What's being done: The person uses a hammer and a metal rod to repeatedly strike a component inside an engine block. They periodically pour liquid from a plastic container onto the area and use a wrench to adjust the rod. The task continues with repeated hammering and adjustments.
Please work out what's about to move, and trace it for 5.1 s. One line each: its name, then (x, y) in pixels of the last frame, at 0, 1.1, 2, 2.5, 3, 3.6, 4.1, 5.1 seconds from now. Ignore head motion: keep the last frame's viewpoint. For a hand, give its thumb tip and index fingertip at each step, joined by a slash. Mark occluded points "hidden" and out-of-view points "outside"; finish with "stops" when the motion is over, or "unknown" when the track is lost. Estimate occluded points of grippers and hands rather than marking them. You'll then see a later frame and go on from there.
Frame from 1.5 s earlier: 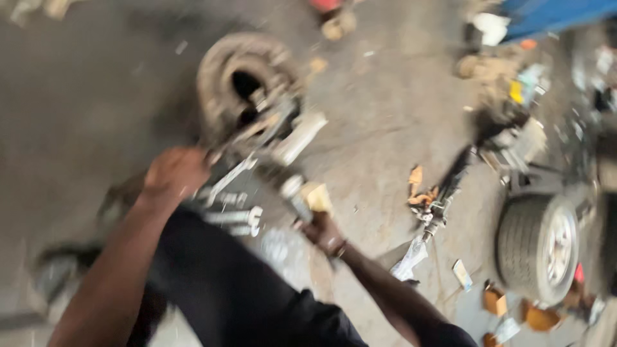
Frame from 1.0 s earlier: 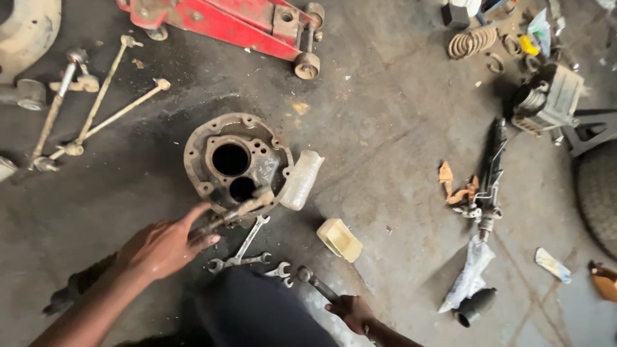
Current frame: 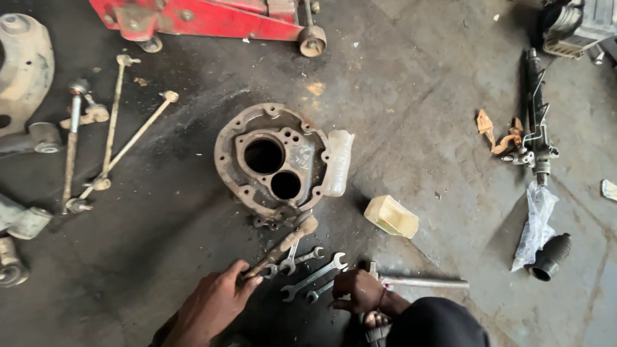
steering tie rod with ribbed rubber boot: (241, 280) (260, 232) (286, 213) (288, 249) (282, 210) (301, 239) (292, 225) (280, 161)
left hand: (254, 282)/(242, 276) (271, 234)/(265, 223) (297, 212)/(286, 204) (300, 254)/(292, 244) (290, 213)/(290, 195) (324, 242)/(303, 225) (300, 231)/(298, 210) (279, 162)/(292, 142)
right hand: (333, 309)/(340, 300) (331, 312)/(333, 302) (395, 292)/(402, 292) (363, 277)/(371, 260) (342, 326)/(349, 313) (347, 325)/(353, 313) (347, 325)/(353, 312) (343, 323)/(350, 308)

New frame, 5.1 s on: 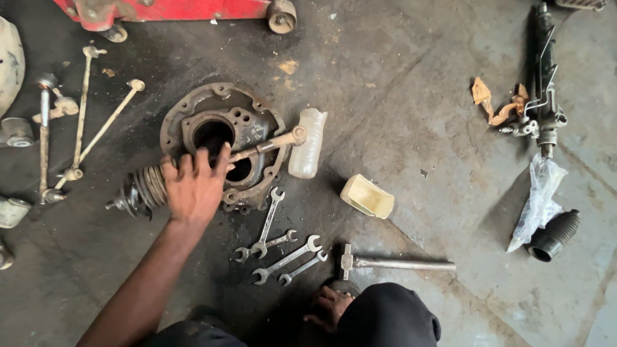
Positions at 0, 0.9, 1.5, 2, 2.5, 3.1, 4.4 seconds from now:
steering tie rod with ribbed rubber boot: (212, 166) (245, 186) (199, 244) (189, 242) (229, 217) (222, 207) (217, 219)
metal-handled sledge hammer: (389, 263) (389, 263) (389, 263) (389, 263) (389, 263) (364, 263) (217, 199)
left hand: (211, 167)/(224, 144) (252, 191)/(241, 185) (201, 252)/(196, 249) (192, 245)/(187, 247) (240, 216)/(233, 220) (227, 211)/(223, 222) (219, 219)/(218, 229)
right hand: (309, 320)/(320, 304) (308, 313)/(320, 302) (318, 307)/(327, 300) (324, 316)/(330, 310) (326, 312)/(331, 309) (384, 269)/(391, 255) (263, 199)/(276, 200)

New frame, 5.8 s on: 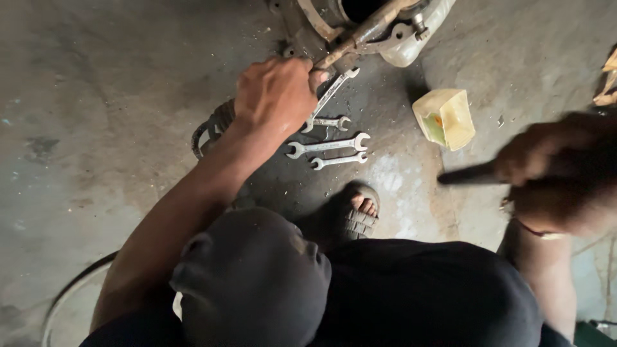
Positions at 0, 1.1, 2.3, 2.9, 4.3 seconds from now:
steering tie rod with ribbed rubber boot: (313, 69) (325, 65) (329, 68) (338, 69) (347, 86)
metal-handled sledge hammer: (550, 159) (428, 164) (414, 121) (445, 115) (467, 123)
left hand: (323, 75)/(305, 83) (333, 65)/(319, 74) (347, 63)/(329, 88) (346, 66)/(327, 91) (355, 87)/(333, 107)
right hand: (561, 166)/(539, 170) (416, 180)/(398, 188) (393, 127)/(410, 134) (431, 125)/(434, 125) (448, 148)/(443, 154)

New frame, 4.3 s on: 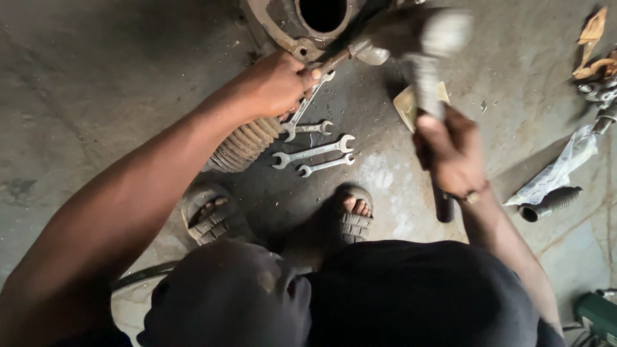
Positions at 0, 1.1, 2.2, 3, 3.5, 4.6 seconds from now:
steering tie rod with ribbed rubber boot: (314, 73) (312, 62) (310, 65) (296, 63) (307, 87) (314, 68)
metal-handled sledge hammer: (430, 96) (471, 116) (421, 134) (418, 123) (385, 159) (397, 167)
left hand: (322, 73)/(304, 97) (318, 59)/(299, 76) (314, 68)/(293, 86) (312, 71)/(293, 75) (324, 93)/(307, 105) (334, 75)/(300, 52)
right hand: (427, 125)/(424, 132) (424, 114)/(417, 110) (418, 156)/(402, 157) (414, 149)/(404, 150) (383, 174)/(374, 179) (401, 24)/(396, 25)

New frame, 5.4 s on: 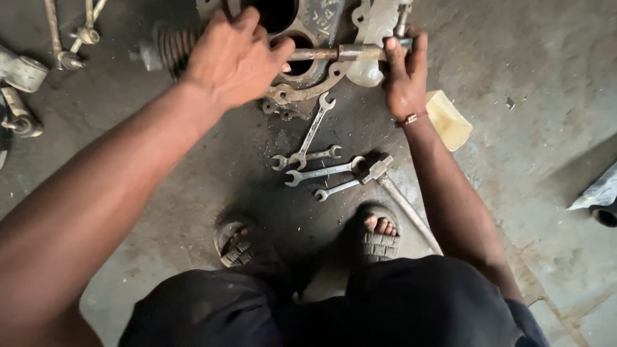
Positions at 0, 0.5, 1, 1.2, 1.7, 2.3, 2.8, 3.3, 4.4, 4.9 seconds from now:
steering tie rod with ribbed rubber boot: (291, 55) (299, 62) (305, 130) (305, 127) (302, 123) (298, 126) (304, 119) (299, 117) (315, 132) (309, 127)
metal-handled sledge hammer: (397, 198) (397, 198) (386, 210) (388, 209) (425, 194) (389, 156) (369, 136) (421, 221) (372, 213) (377, 212)
left hand: (273, 59)/(267, 41) (284, 73)/(298, 40) (311, 128)/(292, 108) (314, 129)/(293, 148) (305, 127)/(292, 150) (305, 123)/(297, 145) (306, 123)/(299, 145) (304, 120)/(298, 143) (316, 149)/(327, 144) (306, 128)/(317, 140)
right hand: (392, 42)/(398, 34) (388, 82)/(428, 50) (382, 226)/(403, 212) (379, 213)/(403, 198) (428, 198)/(421, 198) (412, 159)/(410, 174) (388, 134)/(389, 149) (409, 165)/(413, 166) (379, 212)/(374, 225) (388, 208)/(381, 222)

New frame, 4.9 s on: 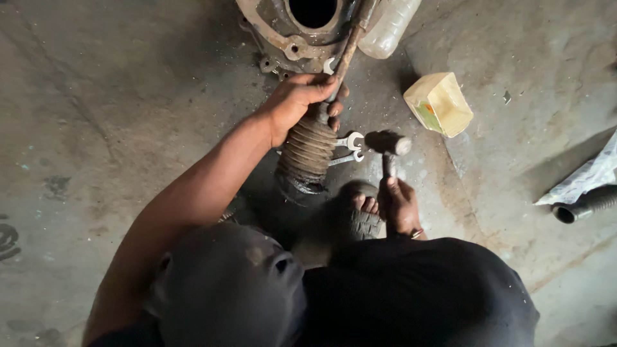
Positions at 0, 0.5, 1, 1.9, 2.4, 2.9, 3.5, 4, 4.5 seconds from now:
steering tie rod with ribbed rubber boot: (337, 79) (340, 82) (343, 75) (332, 78) (330, 76) (328, 77) (333, 79) (329, 80) (333, 94)
metal-handled sledge hammer: (389, 175) (459, 106) (387, 75) (437, 88) (410, 90) (422, 139) (389, 88) (463, 119) (408, 164)
left hand: (335, 79)/(343, 94) (353, 95)/(341, 101) (348, 90)/(345, 100) (335, 83)/(331, 102) (335, 80)/(329, 100) (330, 75)/(330, 98) (333, 72)/(333, 98) (327, 69)/(330, 96) (328, 87)/(331, 119)
right hand: (392, 175)/(383, 190) (474, 126)/(445, 124) (402, 77)/(400, 98) (480, 93)/(454, 116) (419, 83)/(419, 102) (439, 144)/(421, 154) (405, 83)/(408, 88) (490, 111)/(459, 94) (400, 165)/(402, 167)

